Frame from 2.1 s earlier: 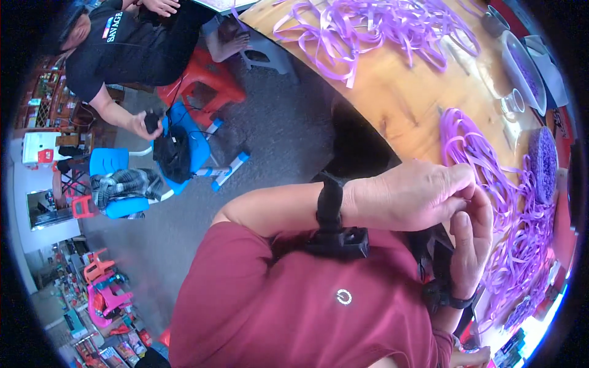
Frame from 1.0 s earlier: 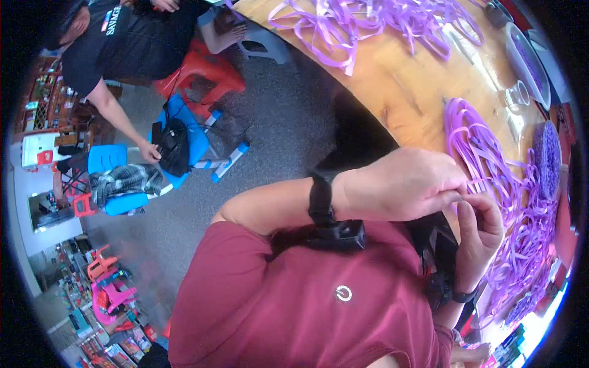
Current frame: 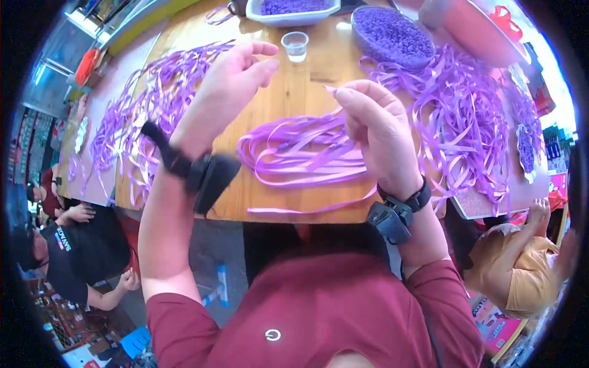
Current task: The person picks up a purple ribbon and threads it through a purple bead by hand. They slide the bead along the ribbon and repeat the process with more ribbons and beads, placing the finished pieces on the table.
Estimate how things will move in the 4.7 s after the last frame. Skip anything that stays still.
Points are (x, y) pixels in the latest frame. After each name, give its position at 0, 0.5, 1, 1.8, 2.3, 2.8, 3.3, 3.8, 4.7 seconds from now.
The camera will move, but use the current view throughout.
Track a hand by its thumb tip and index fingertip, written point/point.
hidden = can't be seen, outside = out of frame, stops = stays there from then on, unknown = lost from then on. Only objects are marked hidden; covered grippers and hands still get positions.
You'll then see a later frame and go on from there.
purple satin ribbon: (339, 94) (345, 89) (336, 104) (320, 105) (310, 117) (318, 124) (311, 120) (311, 121) (319, 122)
left hand: (272, 64)/(272, 55) (298, 56)/(288, 59) (296, 82)/(299, 87) (311, 108)/(314, 103) (302, 120)/(305, 122) (306, 135)/(306, 121) (303, 117)/(305, 124) (306, 131)/(302, 127) (311, 113)/(313, 110)
right hand: (345, 95)/(338, 97) (357, 88)/(350, 89) (348, 111)/(346, 104) (321, 126)/(320, 113) (320, 127)/(313, 109) (327, 129)/(319, 115) (327, 132)/(317, 113) (321, 130)/(314, 112) (328, 125)/(327, 113)

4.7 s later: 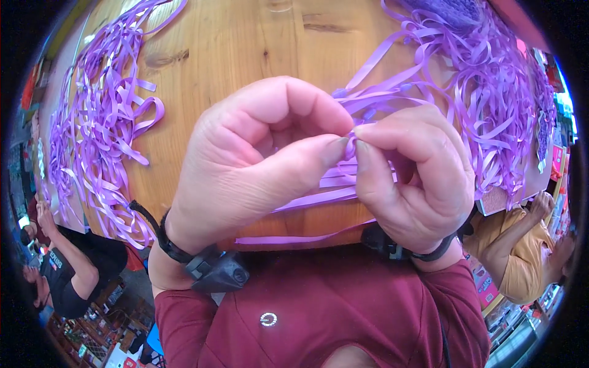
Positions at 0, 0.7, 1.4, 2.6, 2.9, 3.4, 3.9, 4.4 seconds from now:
purple satin ribbon: (351, 144) (333, 132) (350, 157) (421, 342) outside (408, 299) (323, 319) (322, 335)
purple plug-shaped clasp bead: hidden hidden hidden (345, 311) outside hidden hidden hidden
purple socket-shaped clasp bead: hidden hidden hidden hidden (427, 245) (425, 221) (423, 199) (419, 179)
left hand: (337, 131)/(336, 114) (304, 132)/(309, 122) (347, 168)/(343, 134) (311, 329)/(315, 319) (170, 354)/(175, 340) (329, 314)/(331, 306) (286, 329)/(279, 326) (310, 337)/(301, 329)
right hand: (363, 141)/(369, 129) (352, 147)/(356, 130) (362, 167)/(367, 153) unknown

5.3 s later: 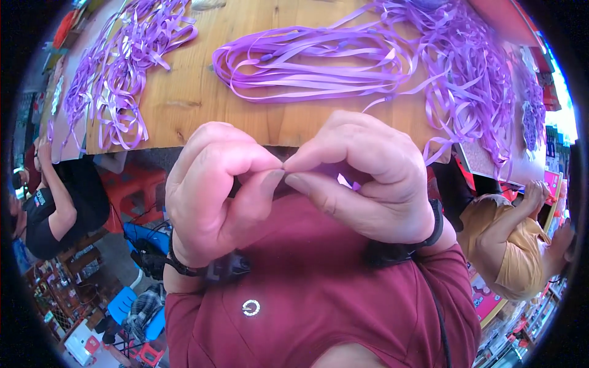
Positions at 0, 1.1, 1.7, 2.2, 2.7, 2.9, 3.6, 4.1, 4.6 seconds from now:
purple satin ribbon: (285, 169) (280, 138) (334, 155) (332, 165) (329, 156) (335, 153) (361, 150) (344, 152) (339, 159)
left hand: (272, 162)/(268, 159) (261, 139)/(270, 149) (320, 165)/(323, 162) (313, 151)/(319, 148) (333, 165)/(327, 149) (324, 158)/(329, 146) (353, 142)/(353, 130) (321, 145)/(323, 136) (311, 158)/(311, 139)
right hand: (302, 177)/(297, 168) (300, 170)/(314, 164) (342, 166)/(341, 149) (345, 167)/(342, 150) (347, 160)/(345, 147) (352, 152)/(353, 141) (368, 145)/(378, 137) (360, 160)/(367, 146) (359, 170)/(367, 159)

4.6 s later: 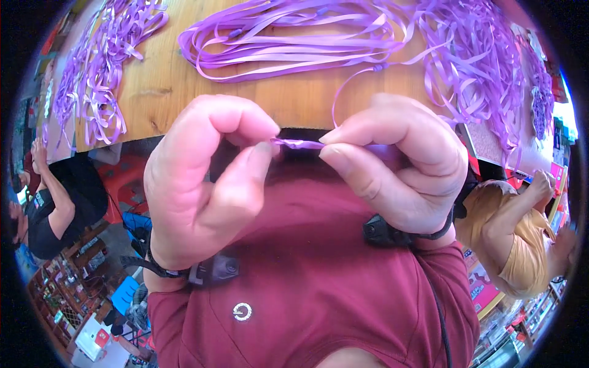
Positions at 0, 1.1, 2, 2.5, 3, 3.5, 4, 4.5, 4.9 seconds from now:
purple satin ribbon: (300, 144) (283, 95) (281, 100) (204, 78) (179, 73) (231, 90) (255, 151) (269, 141) (280, 142)
purple plug-shaped clasp bead: hidden hidden hidden (70, 183) (59, 184) (80, 162) (119, 131) (242, 148) (271, 141)
purple socket-shaped clasp bead: (378, 68) (397, 112) (490, 84) (518, 78) (524, 78) (482, 78) (380, 94) (320, 151) (301, 152)
left hand: (262, 146)/(265, 121) (79, 113)/(84, 107) (149, 124)/(158, 117) (65, 186)/(70, 177) (56, 190)/(59, 180) (63, 177)/(73, 184) (106, 127)/(127, 98) (219, 146)/(219, 125) (259, 139)/(252, 113)
right hand: (330, 157)/(336, 143) (426, 114)/(402, 95) (441, 89)/(426, 101) (526, 80)/(516, 74) (531, 72)/(533, 81) (516, 65)/(501, 62) (418, 89)/(344, 52) (326, 159)/(324, 125) (315, 157)/(310, 126)

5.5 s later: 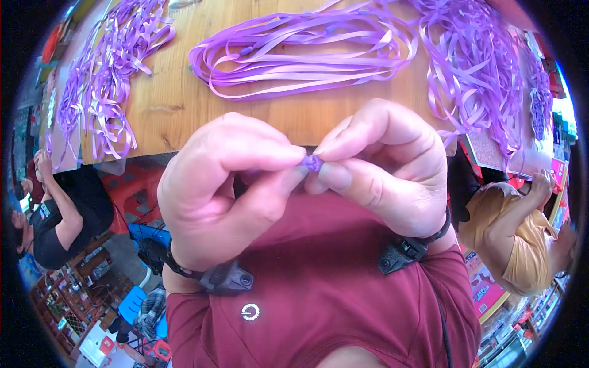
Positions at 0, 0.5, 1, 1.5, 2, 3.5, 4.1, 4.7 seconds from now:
purple satin ribbon: (311, 164) (311, 168) (308, 169) (305, 171) (300, 173) (267, 156) (301, 171) (295, 176)
purple plug-shaped clasp bead: (306, 163) (309, 167) (305, 169) (301, 171) (298, 173) (290, 157) (300, 170) (297, 174)
purple socket-shaped clasp bead: (315, 164) (314, 169) (310, 170) (306, 171) (303, 173) (303, 160) (313, 169) (306, 172)
left hand: (290, 171)/(283, 159) (289, 169)/(293, 164) (290, 189)/(305, 179) (290, 180)/(293, 169) (286, 181)/(290, 161) (284, 170)/(288, 137) (297, 180)/(289, 162) (292, 177)/(283, 161)
right hand: (334, 176)/(334, 154) (333, 178)/(332, 158) (330, 181)/(326, 167) (321, 180)/(321, 167) (328, 176)/(319, 169) (319, 170)/(315, 164) (324, 177)/(319, 153) (315, 179)/(301, 168)

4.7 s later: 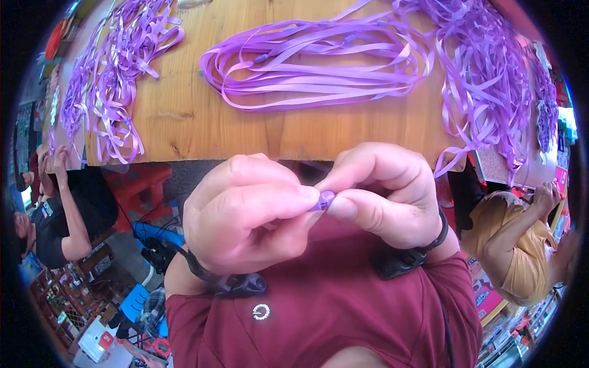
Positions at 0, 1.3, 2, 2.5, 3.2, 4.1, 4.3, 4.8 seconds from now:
purple satin ribbon: (318, 202) (317, 182) (319, 196) (298, 193) (299, 210) (314, 202) (345, 191) (366, 187)
purple plug-shaped clasp bead: (320, 201) (316, 182) (318, 196) (312, 191) (314, 210) (307, 201) (309, 198) (324, 193)
purple socket-shaped clasp bead: (329, 198) (322, 181) (325, 187) (326, 190) (335, 210) (324, 202) (333, 195) (350, 190)
left hand: (314, 202)/(310, 191) (307, 183)/(311, 174) (313, 204)/(312, 180) (288, 201)/(286, 184) (292, 213)/(292, 200) (305, 205)/(299, 189) (308, 205)/(302, 189) (311, 199)/(309, 187)
right hand: (337, 206)/(323, 193) (333, 183)/(325, 176) (335, 198)/(329, 196) (335, 196)/(326, 182) (345, 219)/(330, 200) (338, 213)/(323, 197) (339, 215)/(327, 189) (338, 201)/(331, 185)

